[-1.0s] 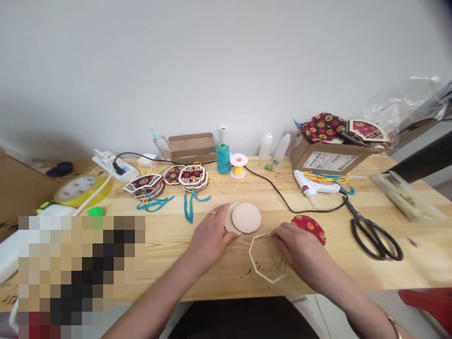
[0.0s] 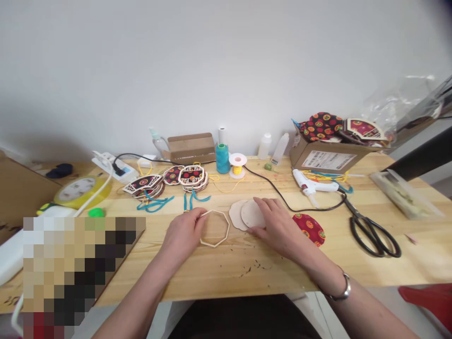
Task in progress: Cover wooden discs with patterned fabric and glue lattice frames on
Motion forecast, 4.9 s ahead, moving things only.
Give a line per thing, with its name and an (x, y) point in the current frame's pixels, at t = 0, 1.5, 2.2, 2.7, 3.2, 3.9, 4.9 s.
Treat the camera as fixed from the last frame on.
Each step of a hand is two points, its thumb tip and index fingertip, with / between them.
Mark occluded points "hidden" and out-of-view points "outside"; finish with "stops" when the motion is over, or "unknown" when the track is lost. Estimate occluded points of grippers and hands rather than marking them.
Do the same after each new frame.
black patterned fabric circle: hidden hidden hidden hidden hidden (223, 259) (267, 194)
octagonal wooden frame: (213, 229) (212, 213) stops
round wooden disc: (252, 214) (320, 229) stops
scalloped wooden disc: (237, 216) (237, 216) (242, 215) (244, 228) (240, 249) (252, 230) (251, 230)

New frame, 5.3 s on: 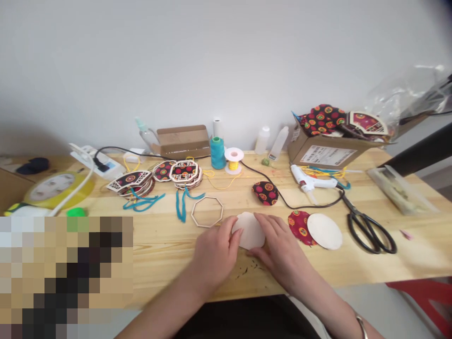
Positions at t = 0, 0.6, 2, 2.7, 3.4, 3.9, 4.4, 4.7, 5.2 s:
translucent glue squeeze bottle: (278, 143) (278, 143) (278, 142) (272, 147) (251, 239) (280, 247) (270, 210) (263, 206) (256, 206)
left hand: (238, 230)/(238, 222) (235, 245)/(236, 236) (231, 248)/(236, 239) (227, 247)/(232, 231) (253, 266)/(252, 256) (258, 302)/(254, 261) (256, 283)/(248, 251) (256, 283)/(249, 253) (257, 283)/(250, 254)
right hand: (254, 245)/(252, 216) (267, 228)/(256, 218) (270, 147)/(283, 137) (266, 158)/(265, 153) (273, 250)/(249, 264) (276, 244)/(270, 238) (254, 215)/(260, 217) (247, 214)/(253, 211) (242, 212)/(249, 208)

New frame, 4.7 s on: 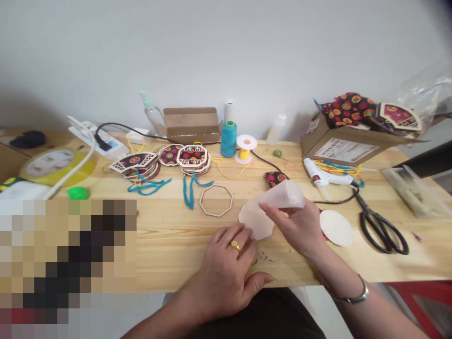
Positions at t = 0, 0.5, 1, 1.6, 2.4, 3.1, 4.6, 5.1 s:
translucent glue squeeze bottle: (280, 198) (272, 196) (284, 192) (294, 193) (309, 206) (309, 228) (275, 204) (274, 202)
left hand: (269, 275)/(260, 244) (269, 274)/(261, 245) (268, 273)/(261, 245) (269, 272)/(260, 245) (266, 270)/(259, 245) (266, 269)/(259, 244) (249, 247)/(249, 237) (249, 247)/(250, 237)
right hand: (262, 204)/(268, 202) (257, 202)/(263, 199) (267, 198)/(272, 194) (276, 199)/(283, 198) (289, 211)/(297, 218) (289, 233)/(296, 233) (257, 210)/(266, 210) (258, 208)/(266, 206)

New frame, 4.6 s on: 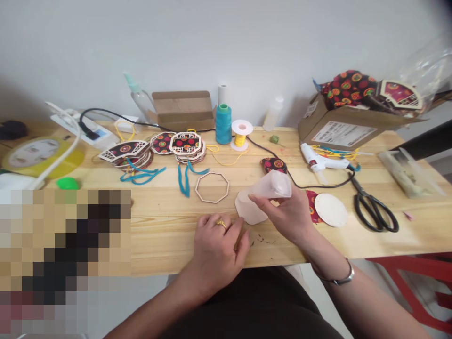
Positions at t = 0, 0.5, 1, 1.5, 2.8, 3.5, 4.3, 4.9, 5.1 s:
translucent glue squeeze bottle: (270, 187) (269, 186) (268, 196) (274, 207) (273, 205) (293, 217) (306, 211) (309, 211) (316, 207)
right hand: (252, 194)/(261, 194) (253, 192)/(261, 190) (252, 204)/(261, 201) (256, 214)/(266, 210) (255, 213)/(263, 208) (275, 222)/(283, 222) (285, 215)/(293, 219) (288, 216)/(295, 219) (292, 214)/(301, 218)

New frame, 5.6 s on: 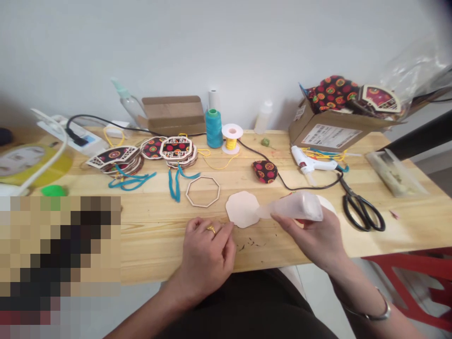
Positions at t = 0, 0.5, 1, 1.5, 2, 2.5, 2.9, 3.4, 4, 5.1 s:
red patterned fabric circle: (295, 199) (295, 199) (295, 199) (295, 199) (295, 199) (295, 199) (295, 199) (295, 199) (299, 198) (249, 229)
translucent glue squeeze bottle: (295, 206) (274, 187) (271, 196) (300, 192) (313, 164) (295, 139) (279, 122) stops
left hand: (227, 234)/(235, 226) (227, 235)/(235, 226) (227, 235)/(236, 226) (226, 235)/(236, 226) (224, 233)/(237, 224) (224, 232)/(236, 223) (225, 233)/(237, 224) (227, 232)/(236, 224) (226, 233)/(236, 227) (233, 224)/(234, 227)
right hand: (273, 213)/(281, 215) (257, 196)/(263, 195) (255, 204)/(263, 202) (281, 195)/(288, 186) (320, 171)/(326, 153) (287, 143)/(285, 134) (274, 126)/(276, 120) (281, 151)/(282, 155) (305, 213)/(302, 217) (272, 208)/(261, 221)

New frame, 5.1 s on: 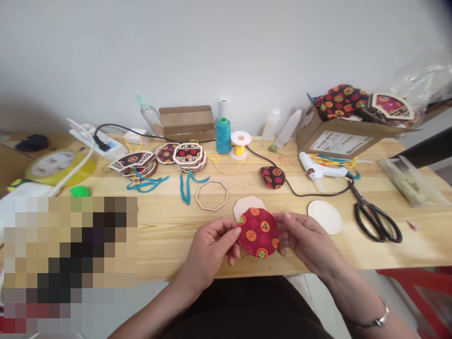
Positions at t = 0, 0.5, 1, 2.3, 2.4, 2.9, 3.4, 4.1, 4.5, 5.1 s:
red patterned fabric circle: (258, 233) (259, 234) (311, 217) (319, 218) (319, 218) (319, 218) (310, 217) (280, 308) (269, 258) (265, 284)
black patterned fabric circle: (273, 176) (273, 176) (273, 176) (247, 228) (248, 229) (250, 227) (237, 234) (256, 242) (251, 227) (258, 251)
round wooden disc: (325, 217) (325, 217) (325, 217) (325, 217) (325, 217) (325, 217) (325, 217) (325, 217) (325, 217) (304, 219)
left hand: (242, 228)/(242, 231) (241, 227)/(242, 233) (232, 222)/(234, 224) (246, 222)/(254, 211) (247, 222)/(255, 211) (244, 223)/(249, 217) (235, 220)/(240, 232) (254, 245)/(264, 244) (258, 247)/(263, 237) (253, 269)/(260, 275)
right hand: (280, 213)/(269, 226) (271, 224)/(270, 231) (320, 201)/(318, 205) (261, 210)/(257, 214) (259, 212)/(260, 219) (261, 215)/(262, 222) (314, 209)/(318, 205) (278, 270)/(284, 277) (285, 235)/(285, 237) (296, 228)/(308, 207)

